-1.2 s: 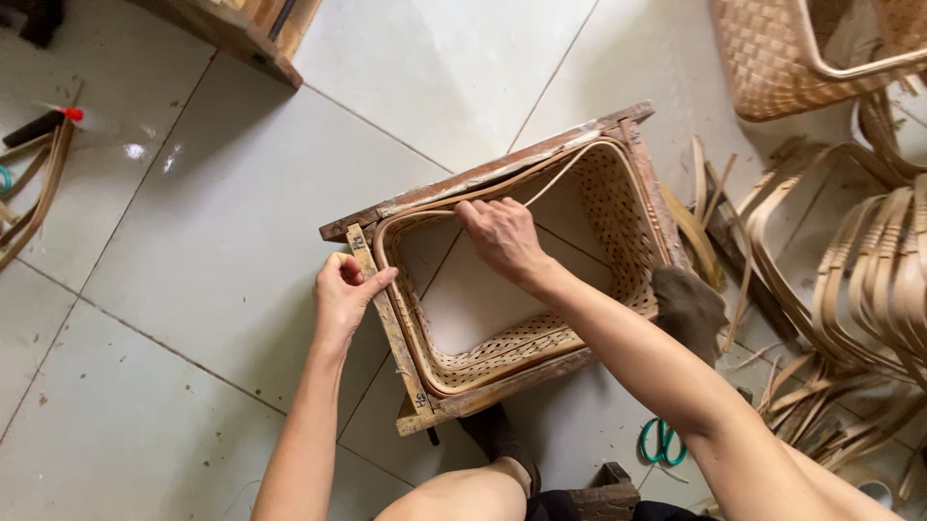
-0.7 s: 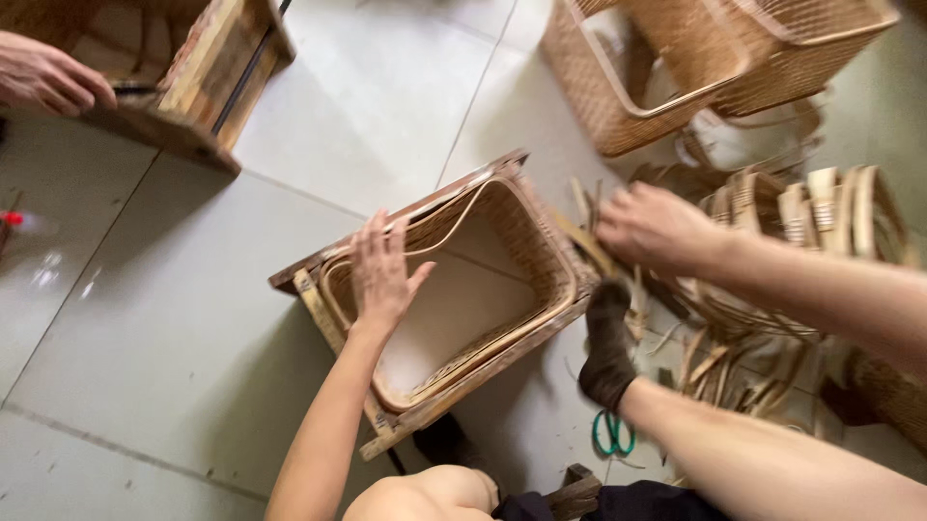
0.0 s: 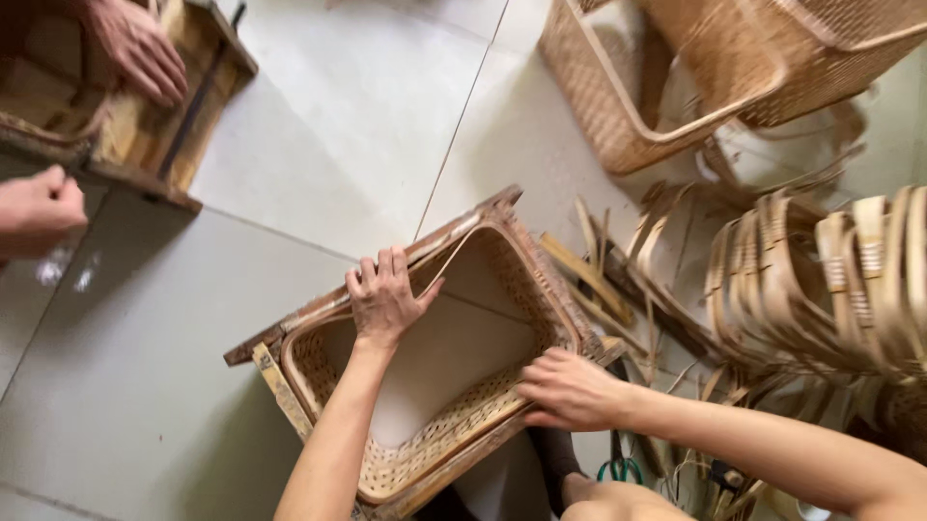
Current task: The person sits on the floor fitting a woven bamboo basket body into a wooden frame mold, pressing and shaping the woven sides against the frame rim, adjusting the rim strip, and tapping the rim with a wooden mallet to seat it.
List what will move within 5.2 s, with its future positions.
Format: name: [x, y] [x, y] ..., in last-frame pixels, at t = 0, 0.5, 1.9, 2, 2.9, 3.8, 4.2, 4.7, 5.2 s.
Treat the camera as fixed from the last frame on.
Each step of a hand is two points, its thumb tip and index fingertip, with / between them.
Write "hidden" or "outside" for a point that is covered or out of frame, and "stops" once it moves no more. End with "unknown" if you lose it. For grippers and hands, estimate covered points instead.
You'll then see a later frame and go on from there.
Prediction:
wooden-handled mallet tool: [655, 301] [655, 301] [655, 301] [655, 301] [658, 309] [561, 167] [550, 152] [601, 244] [616, 217]
left hand: [441, 278]/[393, 249] [446, 283]/[396, 252] [435, 278]/[398, 258] [435, 288]/[405, 251] [405, 289]/[412, 256] [426, 281]/[435, 255] [425, 282]/[436, 255] [432, 272]/[440, 246] [431, 271]/[440, 245]
right hand: [530, 422]/[529, 392] [467, 451]/[474, 432] [454, 435]/[460, 411] [489, 379]/[470, 369] [609, 318]/[607, 307] [480, 220]/[496, 213] [479, 215]/[491, 207] [522, 228]/[525, 229] [517, 229]/[526, 218]

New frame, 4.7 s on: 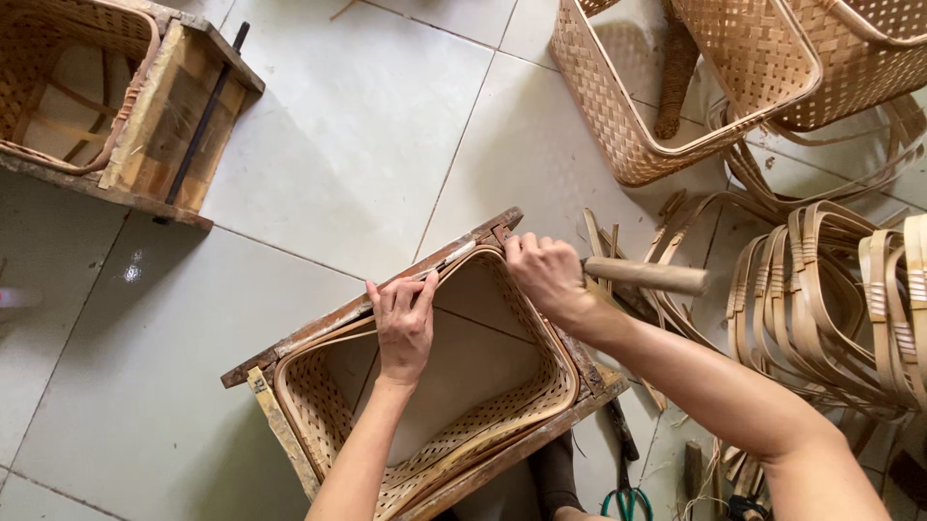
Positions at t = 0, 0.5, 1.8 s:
wooden-handled mallet tool: [605, 269] [615, 245] [656, 317]
right hand: [525, 249]/[529, 249] [515, 253]/[526, 240] [501, 257]/[497, 239]

